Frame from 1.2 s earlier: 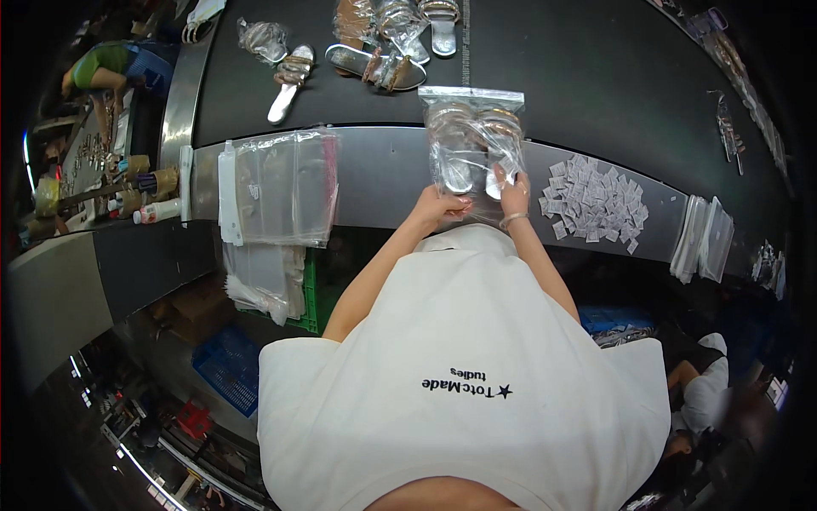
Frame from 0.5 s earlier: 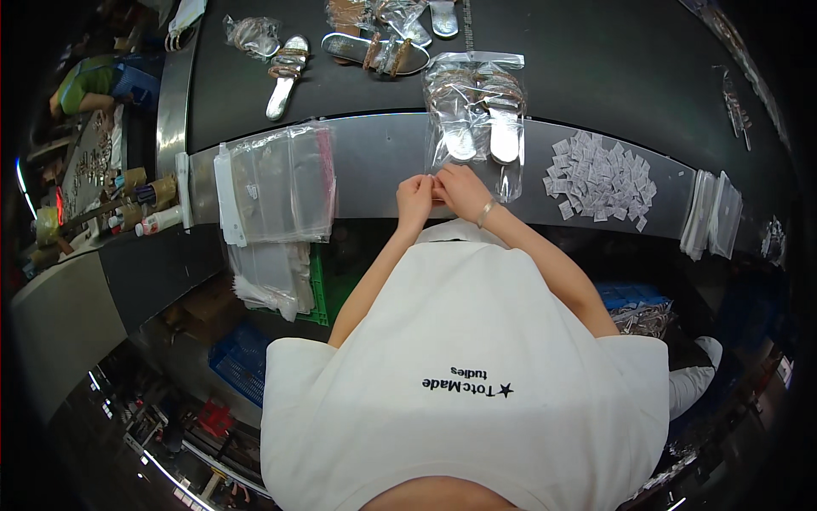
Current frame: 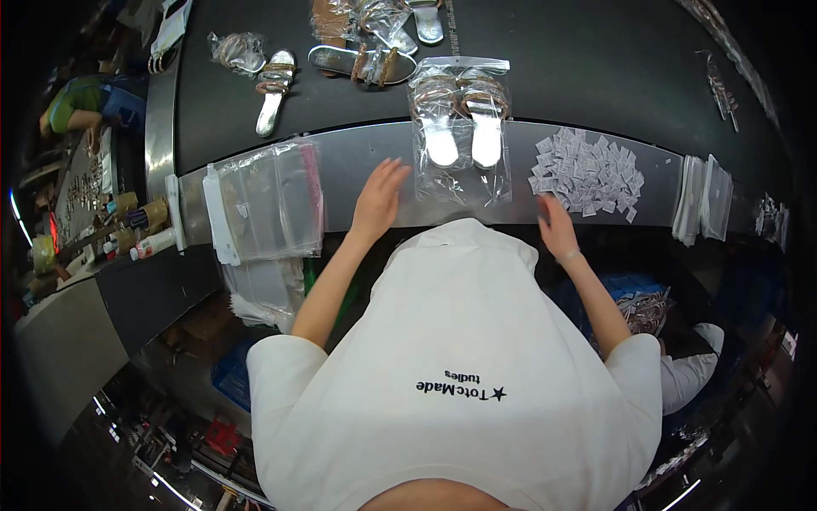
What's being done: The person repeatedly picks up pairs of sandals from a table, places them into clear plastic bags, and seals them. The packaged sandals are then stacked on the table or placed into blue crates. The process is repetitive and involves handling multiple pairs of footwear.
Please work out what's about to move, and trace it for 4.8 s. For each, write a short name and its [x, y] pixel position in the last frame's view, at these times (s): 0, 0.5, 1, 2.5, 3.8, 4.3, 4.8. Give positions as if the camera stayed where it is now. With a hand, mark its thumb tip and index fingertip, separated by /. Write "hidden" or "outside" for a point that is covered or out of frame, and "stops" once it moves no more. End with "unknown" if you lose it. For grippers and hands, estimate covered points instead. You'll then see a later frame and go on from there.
bagged pair of silver sandals: [461, 128] [461, 151] [584, 118] [668, 179] stops
plastic-wrapped silver sandal: [387, 22] [387, 22] [387, 22] [387, 81] [361, 165] [364, 215] [351, 244]
silver sandal with gold straps: [428, 18] [428, 18] [428, 18] [428, 18] [371, 134] [346, 181] [338, 214]
small white desiccant packet: hidden hidden hidden [635, 170] [375, 171] [372, 193] hidden
left hand: [401, 185]/[403, 181] [424, 171]/[425, 183] [569, 195]/[575, 177] [343, 82]/[355, 65] [333, 166]/[323, 153] [278, 202]/[279, 201] [284, 203]/[282, 199]
right hand: [545, 228]/[538, 215] [506, 179]/[507, 193] [626, 186]/[620, 171] [631, 171]/[627, 171] [380, 173]/[383, 151] [370, 191]/[385, 175] [351, 208]/[369, 204]

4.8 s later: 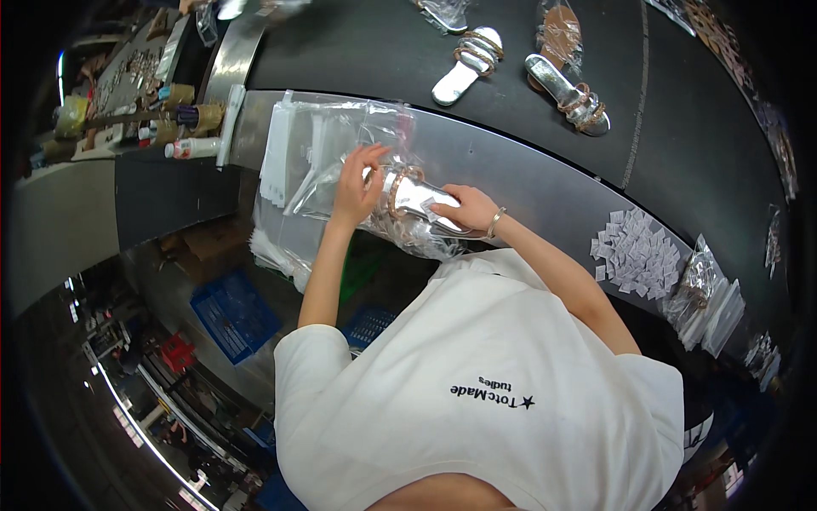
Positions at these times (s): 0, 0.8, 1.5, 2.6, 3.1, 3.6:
plastic-wrapped silver sandal: [415, 233] [549, 108] [655, 140] [529, 138] [538, 153] [547, 149]
silver sandal with gold straps: [415, 198] [580, 122] [675, 171] [568, 149] [576, 175] [579, 174]
clear plastic bag: [351, 172] [590, 94] [670, 151] [547, 140] [555, 172] [562, 169]
left hand: [376, 168]/[375, 162] [577, 153]/[578, 151] [575, 199]/[584, 197] [500, 185]/[504, 184] [495, 204]/[504, 215] [496, 202]/[516, 201]
right hand: [436, 200]/[450, 202] [581, 167]/[581, 166] [665, 213]/[644, 210] [545, 194]/[568, 178] [515, 243]/[520, 241] [575, 254]/[573, 239]

